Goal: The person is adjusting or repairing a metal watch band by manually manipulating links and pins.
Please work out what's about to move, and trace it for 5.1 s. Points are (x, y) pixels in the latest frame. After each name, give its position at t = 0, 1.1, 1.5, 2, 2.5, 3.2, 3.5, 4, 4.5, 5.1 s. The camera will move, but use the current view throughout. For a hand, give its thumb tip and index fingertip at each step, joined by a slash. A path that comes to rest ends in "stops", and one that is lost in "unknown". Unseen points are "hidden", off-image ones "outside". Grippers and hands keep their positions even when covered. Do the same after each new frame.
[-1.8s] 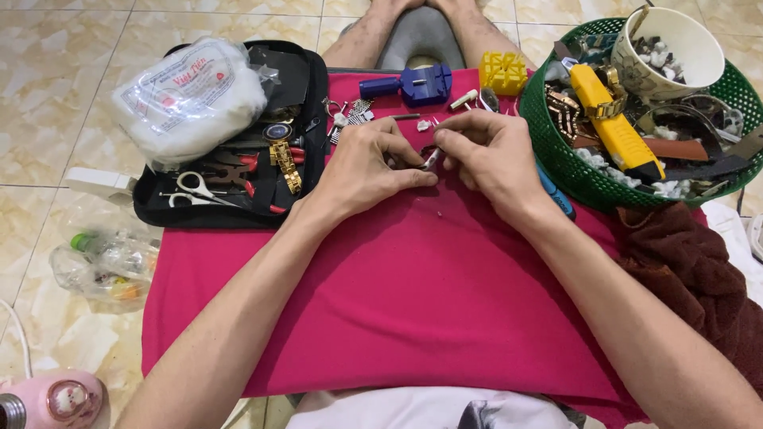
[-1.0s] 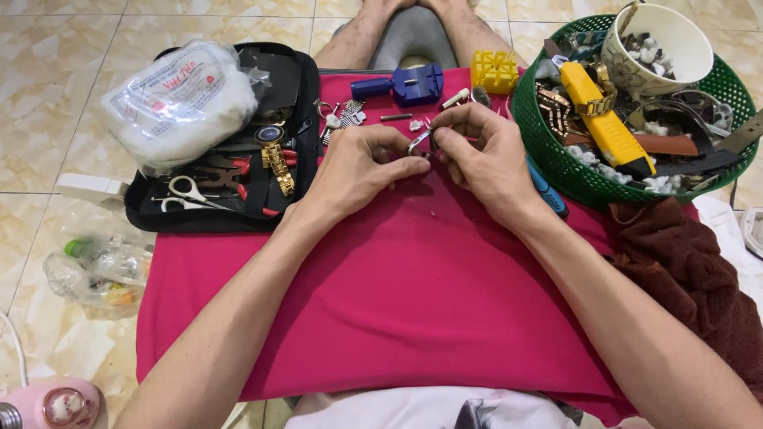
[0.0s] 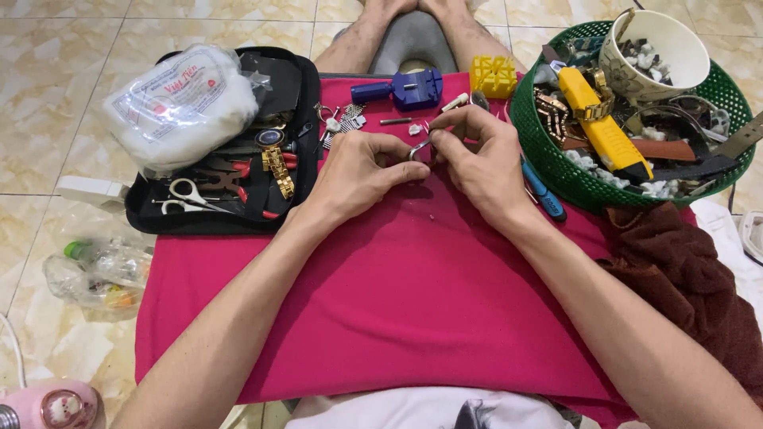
silver metal watch case: (418, 150) (420, 166) (416, 162) (411, 162) (409, 151) (408, 138) (412, 142) (412, 146) (408, 144) (406, 141)
left hand: (424, 169)/(420, 159) (416, 169)/(401, 131) (418, 182)/(413, 137) (410, 191)/(424, 119) (417, 170)/(412, 118) (415, 159)/(407, 117) (419, 164)/(410, 122) (415, 168)/(412, 126) (412, 169)/(412, 125) (417, 168)/(417, 122)
right hand: (438, 132)/(430, 120) (435, 142)/(429, 133) (442, 140)/(437, 133) (444, 137)/(438, 129) (434, 150)/(423, 140) (441, 144)/(435, 135) (435, 145)/(432, 138) (435, 145)/(430, 137) (429, 150)/(425, 141) (427, 153)/(425, 142)

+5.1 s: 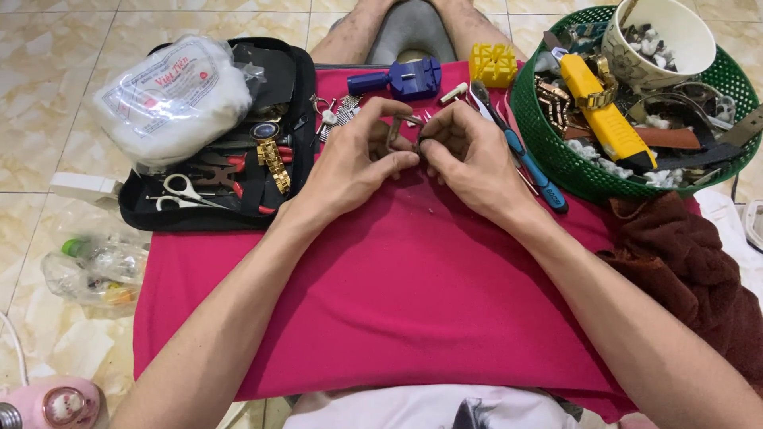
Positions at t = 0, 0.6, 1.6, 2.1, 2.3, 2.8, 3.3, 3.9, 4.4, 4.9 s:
silver metal watch case: (404, 133) (404, 135) (407, 133) (410, 135) (410, 133) (411, 136) (410, 139) (413, 140) (413, 145) (416, 147)
left hand: (415, 161)/(415, 113) (421, 170)/(409, 117) (420, 161)/(413, 117) (422, 165)/(415, 119) (422, 164)/(414, 117) (423, 166)/(417, 117) (423, 170)/(418, 127) (425, 171)/(411, 160) (426, 174)/(414, 165) (431, 178)/(413, 171)
right hand: (426, 146)/(423, 134) (427, 141)/(421, 129) (427, 137)/(424, 124) (432, 123)/(432, 111) (435, 128)/(437, 114) (435, 123)/(437, 112) (432, 132)/(432, 119) (432, 134)/(431, 117) (421, 148)/(419, 132) (424, 142)/(425, 128)

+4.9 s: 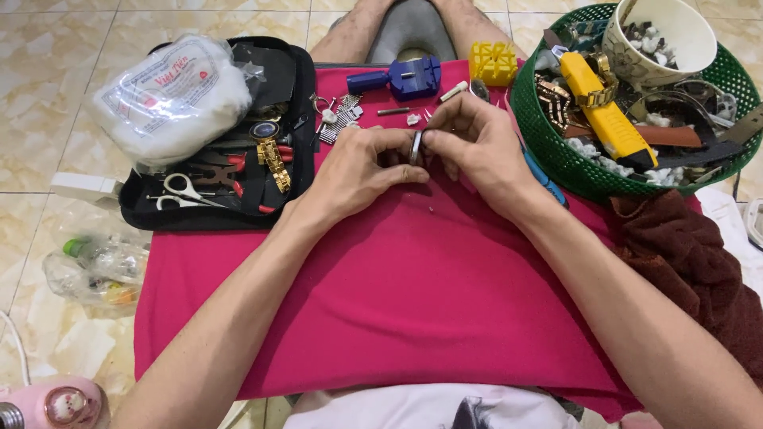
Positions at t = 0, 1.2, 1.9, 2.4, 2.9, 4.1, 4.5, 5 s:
right hand: (424, 142)/(425, 127) (422, 135)/(426, 124) (426, 133)/(429, 119) (414, 147)/(425, 134) (422, 137)/(435, 126) (423, 138)/(435, 128) (412, 148)/(426, 135) (412, 155)/(426, 142)

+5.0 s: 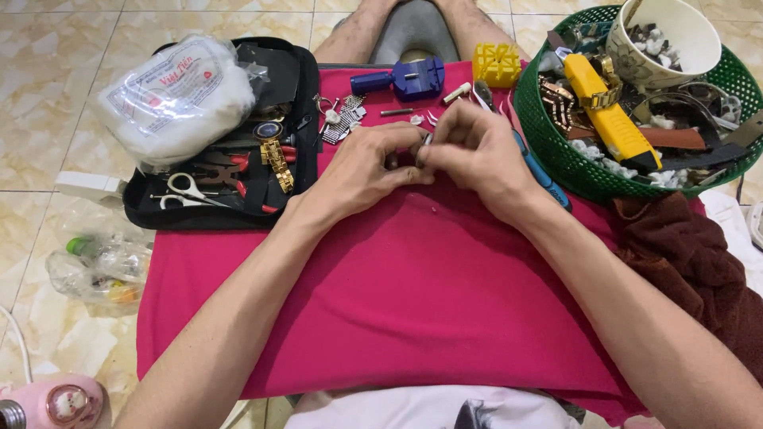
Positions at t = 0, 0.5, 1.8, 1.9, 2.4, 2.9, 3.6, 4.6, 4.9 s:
right hand: (415, 157)/(429, 143) (432, 132)/(442, 124) (421, 155)/(431, 143) (424, 141)/(435, 130) (436, 136)/(441, 126) (436, 129)/(443, 128) (427, 137)/(444, 130) (420, 148)/(438, 139) (420, 150)/(437, 140)

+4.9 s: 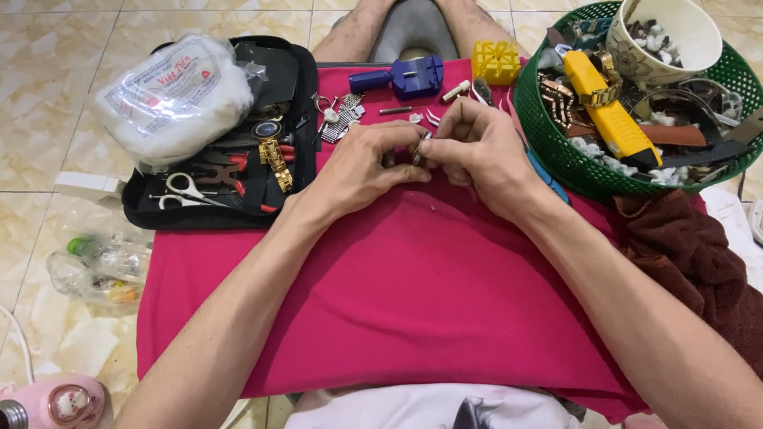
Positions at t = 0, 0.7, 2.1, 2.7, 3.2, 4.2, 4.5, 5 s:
right hand: (418, 148)/(435, 138) (426, 135)/(440, 127) (426, 143)/(431, 151) (436, 137)/(433, 144) (427, 155)/(431, 163) (425, 159)/(432, 167) (421, 162)/(425, 169) (429, 132)/(435, 144)

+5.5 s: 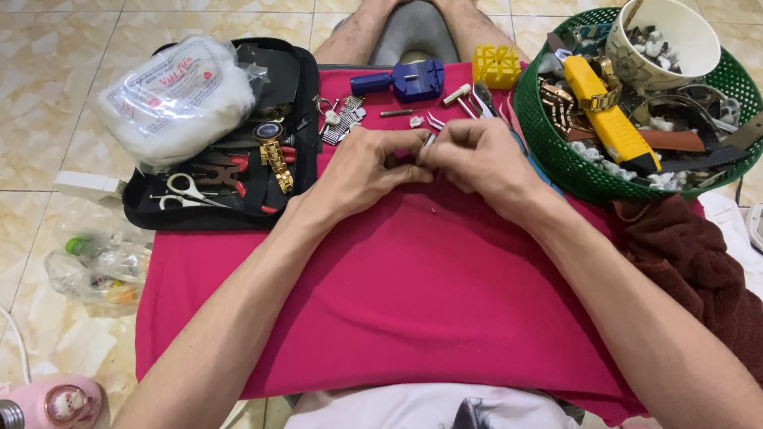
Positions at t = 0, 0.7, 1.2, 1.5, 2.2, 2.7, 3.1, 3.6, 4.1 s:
right hand: (425, 157)/(432, 166) (423, 147)/(429, 156) (426, 145)/(429, 154) (427, 149)/(429, 157) (423, 142)/(426, 151) (419, 153)/(422, 162) (426, 133)/(427, 145) (416, 155)/(424, 165) (424, 138)/(431, 152)

